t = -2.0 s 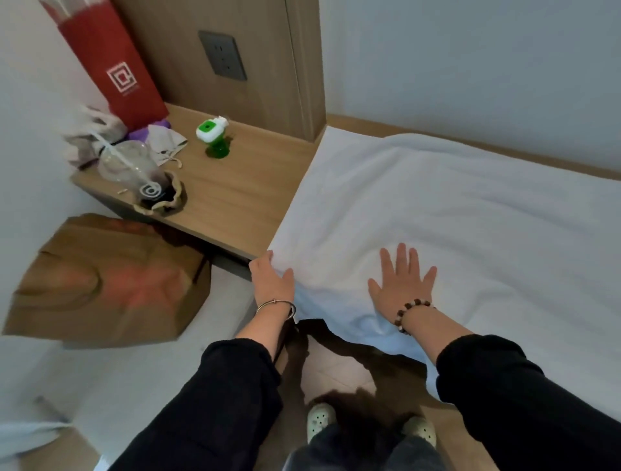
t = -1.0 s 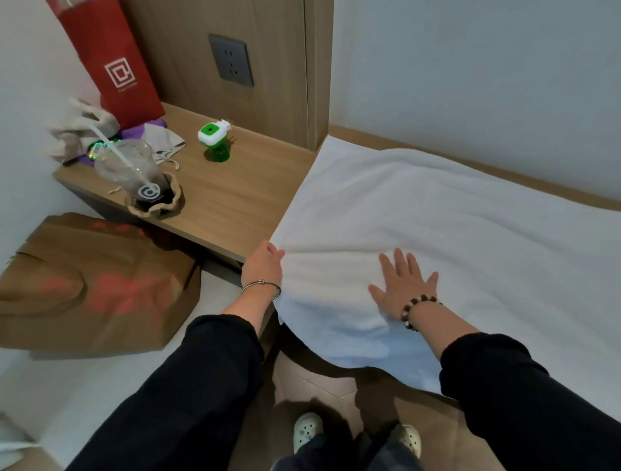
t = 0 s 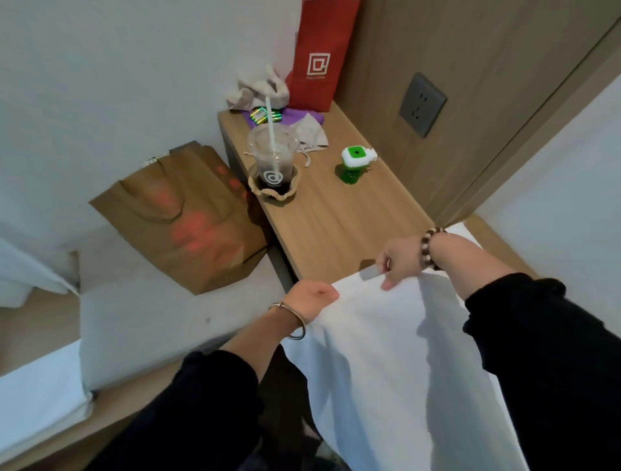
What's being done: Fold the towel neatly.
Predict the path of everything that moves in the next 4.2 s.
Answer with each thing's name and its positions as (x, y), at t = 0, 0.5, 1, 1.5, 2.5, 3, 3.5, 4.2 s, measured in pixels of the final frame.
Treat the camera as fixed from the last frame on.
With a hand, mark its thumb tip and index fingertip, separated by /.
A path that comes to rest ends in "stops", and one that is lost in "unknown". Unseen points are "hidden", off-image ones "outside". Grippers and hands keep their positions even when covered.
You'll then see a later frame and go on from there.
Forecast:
white towel: (417, 379) (398, 340) (405, 329) (423, 329) (433, 327) (427, 320) (406, 324) (405, 335)
left hand: (333, 293)/(334, 303) (305, 283)/(301, 291) (308, 269)/(307, 267) (356, 256)/(350, 259) (394, 259)/(387, 261) (391, 251)/(387, 260) (387, 241)/(377, 246) (358, 254)/(345, 263)
right hand: (379, 287)/(389, 278) (352, 275)/(371, 271) (353, 266)/(372, 262) (424, 256)/(432, 256) (469, 234)/(472, 244) (452, 230)/(457, 231) (456, 232)/(455, 232) (457, 230)/(456, 230)

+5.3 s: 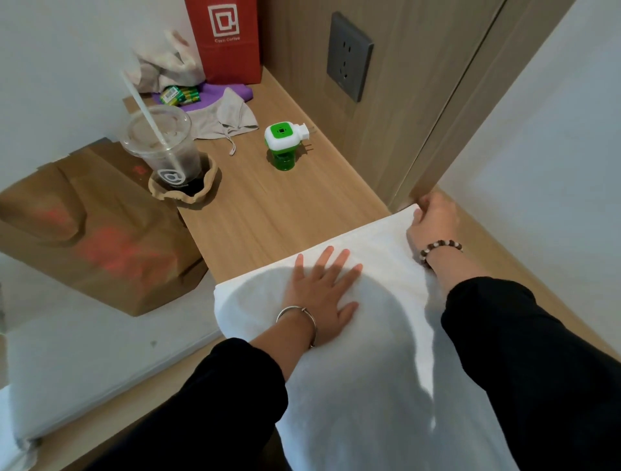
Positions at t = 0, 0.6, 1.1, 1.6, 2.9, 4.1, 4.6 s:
white towel: (374, 354) (395, 383) (420, 418) (432, 412) (467, 444) (469, 411) (453, 405)
left hand: (356, 298)/(360, 260) (346, 289)/(354, 255) (440, 377)/(466, 345) (467, 368)/(481, 326) outside (280, 412)/(275, 391) (259, 380)/(248, 399)
right hand: (424, 208)/(424, 203) (426, 275)/(437, 249) (580, 399)/(563, 417) (589, 339)/(579, 360) outside (317, 395)/(326, 348) (326, 404)/(334, 350)

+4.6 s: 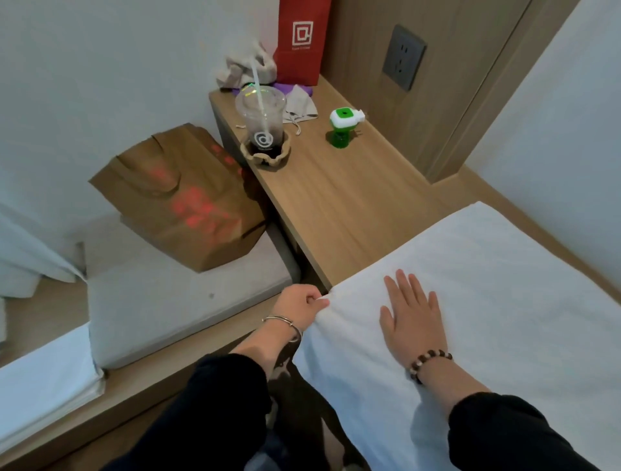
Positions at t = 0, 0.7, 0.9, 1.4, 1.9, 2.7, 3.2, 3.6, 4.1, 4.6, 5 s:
white towel: (480, 345) (503, 366) (517, 402) stops
left hand: (326, 295)/(319, 307) (392, 294)/(399, 267) (430, 311)/(431, 279) (424, 295)/(426, 266) (481, 320)/(494, 294) (561, 361)/(560, 327) (611, 376)/outside (612, 377)/outside (607, 373)/(618, 342) (501, 363)/(522, 336) (507, 392)/(526, 361)
right hand: (386, 303)/(388, 273) (452, 293)/(453, 268) (457, 312)/(472, 287) (486, 304)/(490, 278) (534, 348)/(544, 320) outside outside outside outside outside (603, 470)/(620, 440)

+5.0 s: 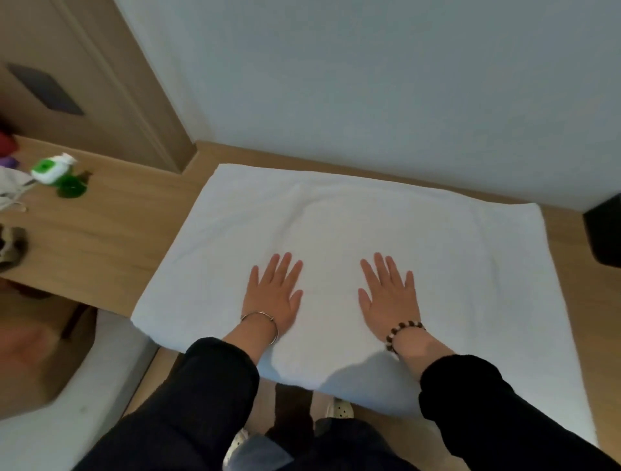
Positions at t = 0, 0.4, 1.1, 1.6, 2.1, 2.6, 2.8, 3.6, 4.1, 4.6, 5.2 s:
white towel: (364, 282) (364, 282) (304, 268) (311, 270) (375, 309) (412, 299) (411, 296) (389, 305) (364, 318) (354, 310) (364, 259)
left hand: (297, 286)/(296, 257) (237, 277)/(232, 251) (160, 327)/(139, 324) (171, 342)/(155, 333) (193, 389)/(199, 407) (399, 408)/(389, 428) (352, 379)/(364, 399) (278, 362)/(272, 374) (252, 356)/(234, 337) (265, 222)/(246, 220) (333, 180)/(336, 150)
right hand: (361, 285)/(366, 258) (323, 276)/(326, 243) (153, 280)/(144, 277) (175, 273)/(178, 265) (302, 237)/(280, 245) (418, 278)/(400, 280) (428, 296)/(418, 299) (301, 316)/(285, 307) (293, 242)/(303, 233) (381, 202)/(387, 192) (403, 186)/(409, 160)

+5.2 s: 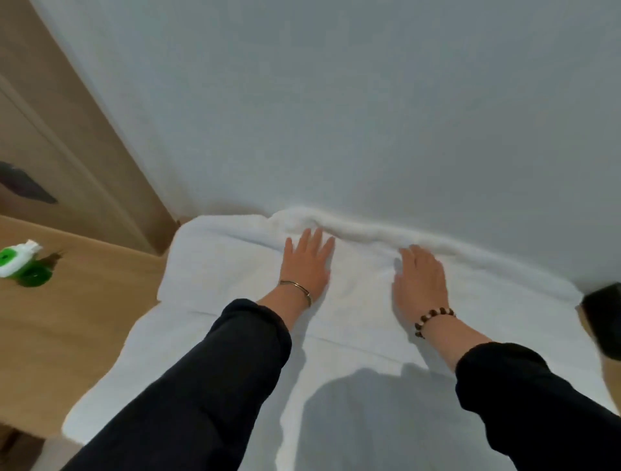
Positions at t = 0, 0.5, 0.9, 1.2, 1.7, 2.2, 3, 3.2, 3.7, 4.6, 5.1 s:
white towel: (359, 340) (333, 344) (339, 349) (337, 364) (337, 382) (307, 378) (267, 388) (267, 389) (285, 387) (247, 368) (254, 343)
left hand: (325, 268)/(328, 236) (287, 338)/(294, 294) (218, 332)/(235, 309) (210, 310)/(226, 300) (197, 430)/(235, 387) (142, 384)/(125, 366) (99, 412)/(93, 411) (94, 417)/(94, 416) (123, 369)/(130, 352) (210, 312)/(218, 295) (168, 312)/(159, 314)
right hand: (399, 277)/(403, 250) (325, 352)/(326, 304) (368, 328)/(356, 300) (398, 324)/(386, 320) (329, 413)/(305, 363) (239, 395)/(214, 355) (191, 318)/(210, 329) (168, 397)/(186, 383) (177, 396)/(197, 402) (167, 280)/(201, 276) (202, 235)/(199, 236)

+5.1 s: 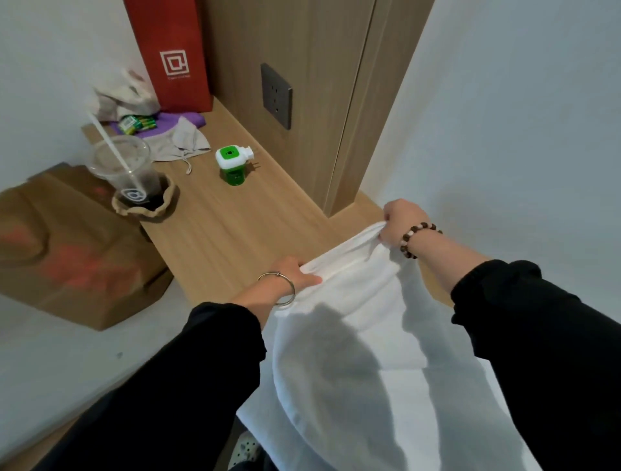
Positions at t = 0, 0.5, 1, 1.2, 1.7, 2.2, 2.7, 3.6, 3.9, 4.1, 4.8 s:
white towel: (383, 359) (384, 347) (364, 354) (376, 363) (416, 423) outside outside (460, 428) (450, 436) (446, 435) (453, 433)
left hand: (320, 276)/(308, 270) (336, 248)/(339, 264) (298, 275)/(284, 279) (293, 300)/(269, 302) (273, 322)/(264, 316) (258, 293)/(261, 287) (264, 401)/(292, 363) (293, 328)/(329, 322) (289, 316)/(326, 319) (262, 320)/(301, 322) (365, 440)/(426, 448)
right hand: (390, 230)/(389, 230) (364, 226)/(333, 228) (336, 221)/(331, 202) (343, 268)/(340, 245) (301, 423)/(326, 370) outside/(407, 454) outside/(352, 439) (413, 418)/(406, 398) (378, 451)/(379, 419) (376, 451)/(377, 417) outside

